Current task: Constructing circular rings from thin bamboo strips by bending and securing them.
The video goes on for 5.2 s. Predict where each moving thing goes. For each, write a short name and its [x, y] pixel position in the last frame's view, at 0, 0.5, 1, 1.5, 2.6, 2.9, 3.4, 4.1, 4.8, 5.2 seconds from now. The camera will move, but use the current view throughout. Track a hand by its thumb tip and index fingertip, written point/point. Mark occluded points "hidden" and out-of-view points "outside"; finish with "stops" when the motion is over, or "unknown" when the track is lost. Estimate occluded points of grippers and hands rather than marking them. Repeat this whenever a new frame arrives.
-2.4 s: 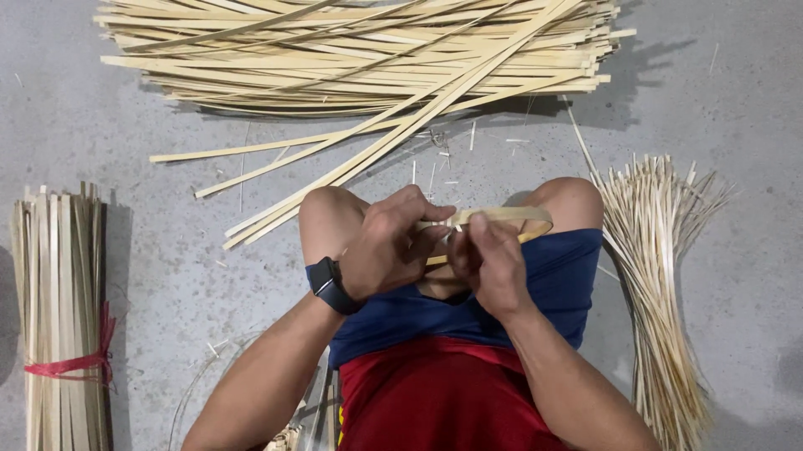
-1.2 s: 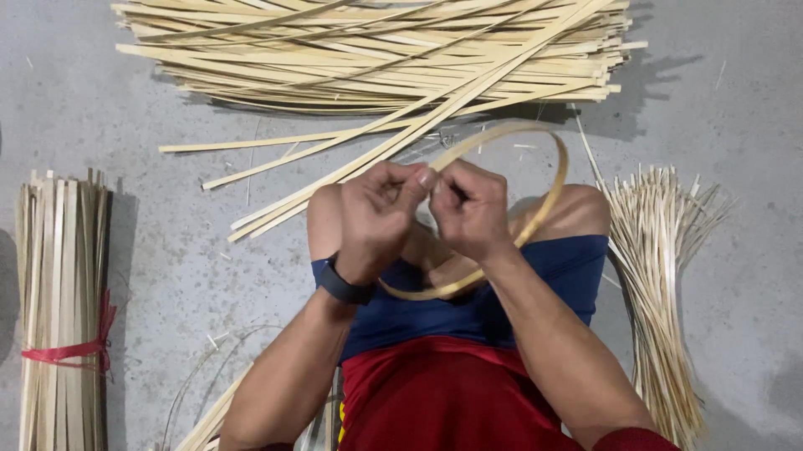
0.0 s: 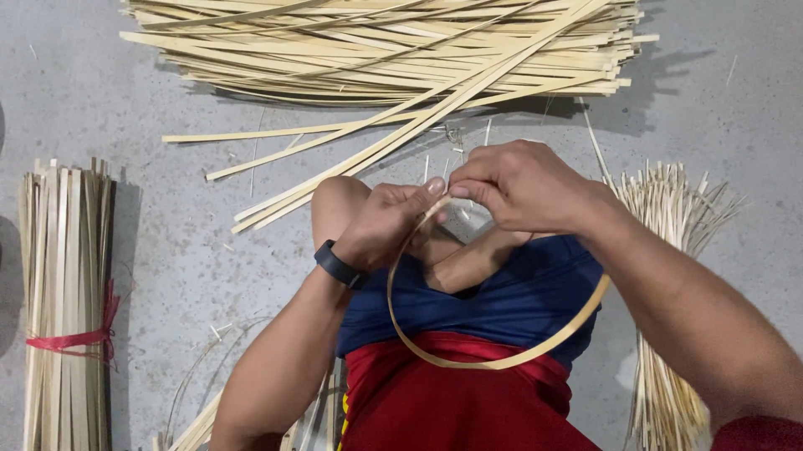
bamboo ring: [496, 365] [499, 364] [492, 359] [452, 259] hidden hidden hidden hidden hidden hidden
flat bamboo strip: [420, 128] [420, 128] [420, 128] [420, 128] [430, 131] [429, 85] [503, 181] [469, 282] [463, 287] [461, 284]
left hand: [435, 180]/[439, 215] [417, 147]/[437, 215] [413, 132]/[421, 186] [326, 75]/[338, 104] [380, 161]/[381, 156] [354, 117]/[358, 115] [357, 200]/[358, 193] [185, 150]/[205, 154] [475, 208]/[459, 217] [470, 211]/[458, 222]
right hand: [451, 196]/[453, 185] [439, 223]/[458, 191] [454, 174]/[474, 160] [594, 102]/[563, 131] [518, 163]/[508, 163] [549, 158]/[536, 161] outside/[772, 142] [722, 135]/[726, 116] [516, 227]/[477, 218] [508, 219]/[496, 204]

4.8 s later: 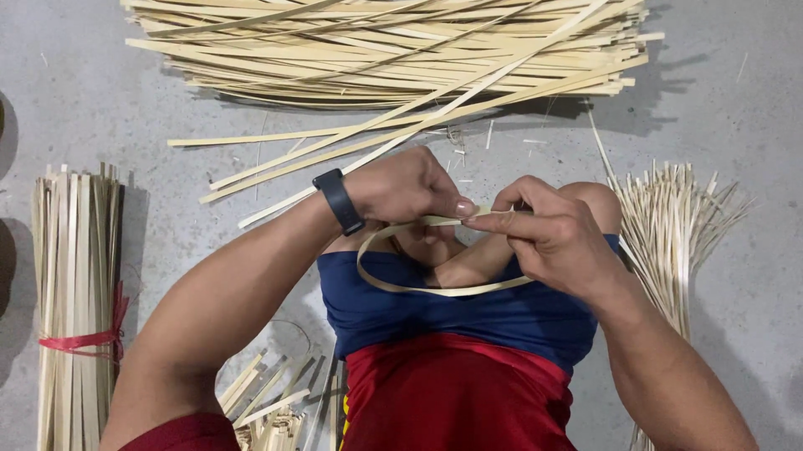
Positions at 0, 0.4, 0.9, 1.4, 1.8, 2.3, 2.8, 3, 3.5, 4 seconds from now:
flat bamboo strip: [458, 291] [454, 288] [470, 255] [485, 223] [477, 112] [424, 67] [511, 105] [521, 114] [511, 109] [491, 59]
thin bamboo binding strip: hidden hidden hidden hidden hidden [607, 133] [533, 207] [481, 209] [487, 226] [500, 213]
left hand: [470, 211]/[454, 220] [465, 213]/[454, 225] [474, 174]/[475, 190] [428, 174]/[440, 186] [322, 187]/[338, 190] [352, 183]/[367, 181] [465, 179]/[478, 178] [459, 196]/[475, 196] [455, 184]/[468, 189] [437, 192]/[451, 186]
right hand: [512, 229]/[471, 220] [503, 222]/[489, 207] [526, 177]/[517, 170] [630, 154]/[596, 146] [619, 172]/[618, 170] [599, 135]/[601, 132] [525, 197]/[521, 191] [489, 213]/[484, 210] [579, 325]/[575, 318] [514, 222]/[507, 210]

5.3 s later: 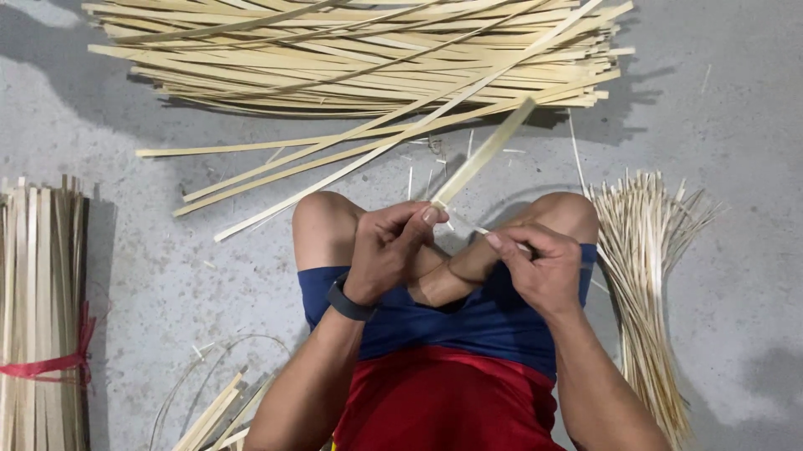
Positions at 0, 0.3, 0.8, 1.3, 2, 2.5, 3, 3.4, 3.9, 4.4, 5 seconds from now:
flat bamboo strip: [512, 125] [505, 109] [547, 151] [494, 137] [517, 114] [569, 162] [502, 53] [620, 132] [473, 52] [470, 108] [349, 299]
thin bamboo binding strip: [483, 232] [491, 234] [445, 194] [449, 151] [478, 233] [474, 202] [455, 126] [473, 166] [470, 188] [498, 192] [422, 203]
left hand: [431, 213]/[445, 215] [431, 212]/[443, 212] [448, 231]/[461, 225] [442, 212]/[449, 215] [439, 225]/[449, 215] [454, 241]/[466, 245] [432, 224]/[439, 218] [470, 256]/[475, 266] [423, 223]/[437, 201] [390, 218]/[372, 191] [400, 210]/[405, 201]
right hand: [495, 235]/[497, 232] [504, 241]/[505, 241] [426, 166]/[442, 173] [457, 222]/[462, 216] [455, 224]/[451, 215] [475, 201]/[475, 201] [449, 229]/[447, 205] [452, 194]/[444, 193] [435, 226]/[434, 209] [368, 205]/[344, 203] [427, 215]/[425, 209]

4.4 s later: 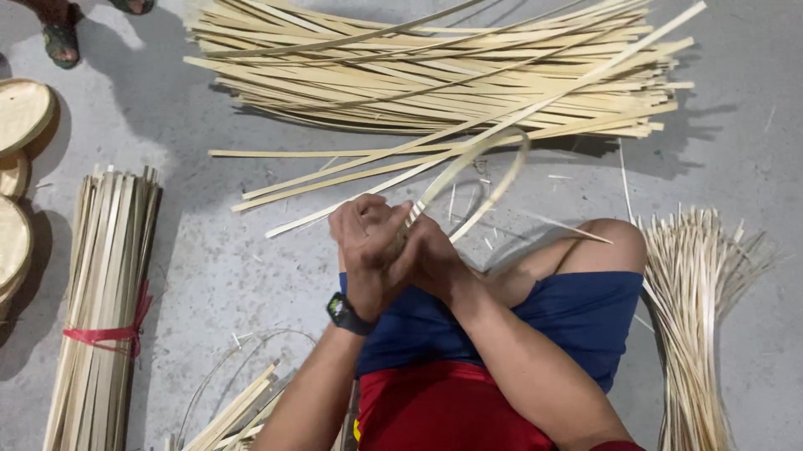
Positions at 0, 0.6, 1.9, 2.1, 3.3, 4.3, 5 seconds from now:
flat bamboo strip: [502, 135] [377, 311] [563, 241] [524, 255] [501, 85] [511, 342] [444, 349]
thin bamboo binding strip: [527, 215] [452, 222] [505, 307] [484, 295] [622, 226] hidden hidden
left hand: [423, 231]/[408, 204] [431, 229]/[436, 222] [480, 224]/[490, 209] [466, 210]/[478, 198] [424, 165]/[432, 153] [442, 156]/[451, 194] [362, 188]/[364, 216]
right hand: [402, 221]/[380, 218] [457, 234]/[455, 228] [494, 231]/[487, 250] [477, 302]/[487, 327] [633, 200]/[622, 201] [551, 174]/[557, 183] [530, 181]/[531, 195]

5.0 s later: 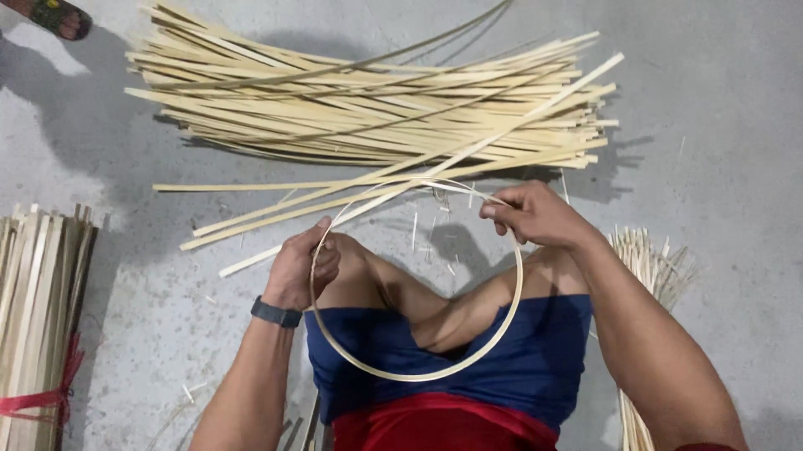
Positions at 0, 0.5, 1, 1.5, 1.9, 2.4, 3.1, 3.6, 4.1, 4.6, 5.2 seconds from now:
flat bamboo strip: [437, 170] [435, 184] [425, 178] [500, 282] [531, 312] [446, 329] [447, 323] [444, 314] [543, 110] [552, 165] [501, 171]
thin bamboo binding strip: hidden hidden [509, 314] hidden hidden hidden [521, 297] [513, 303] [526, 246] [517, 254] [462, 218]
left hand: [324, 218]/[328, 246] [322, 237]/[314, 222] [312, 230]/[309, 226] [267, 313]/[264, 315] [197, 280]/[189, 275] [439, 233]/[459, 223] [461, 272]/[463, 274] [471, 279]/[468, 296] [449, 231]/[458, 230] [454, 242]/[465, 251] [459, 252]/[465, 246]
right hand: [486, 208]/[487, 220] [536, 151]/[516, 164] [567, 225]/[539, 238] [786, 238]/outside [800, 245]/outside [503, 278]/[463, 264] [507, 281]/[488, 264] [517, 283]/[492, 281] [550, 254]/[538, 247] [511, 254]/[515, 250] [482, 243]/[482, 225]

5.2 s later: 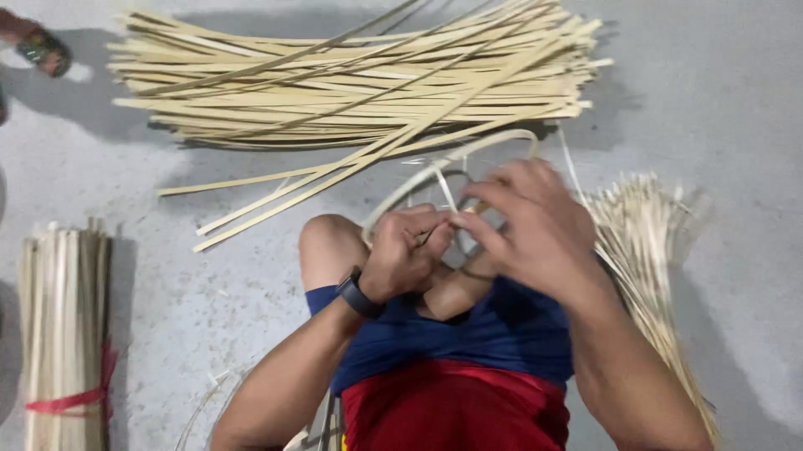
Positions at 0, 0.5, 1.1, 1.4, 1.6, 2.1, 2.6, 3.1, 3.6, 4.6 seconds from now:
flat bamboo strip: [489, 139] [567, 187] [480, 102] [569, 173] [590, 181] [479, 66] [491, 112] [412, 114] [351, 42] [274, 275]
thin bamboo binding strip: [447, 194] [464, 239] [402, 190] [533, 212] [534, 168] [449, 235] [463, 248] [392, 206] [401, 212] [421, 224]
left hand: [451, 229]/[457, 222] [457, 256]/[466, 265] [444, 239]/[446, 227] [459, 250]/[471, 257] [465, 265]/[476, 260] [421, 221]/[430, 223] [440, 232]/[448, 216] [384, 223]/[374, 197] [368, 252]/[386, 254] [411, 204]/[422, 217]
right hand: [469, 219]/[468, 200] [479, 215]/[476, 212] [431, 263]/[436, 236] [479, 217]/[479, 220] [419, 197]/[415, 211] [466, 252]/[457, 252] [447, 223]/[440, 210] [392, 214]/[377, 216] [387, 240]/[383, 239] [427, 221]/[430, 219]

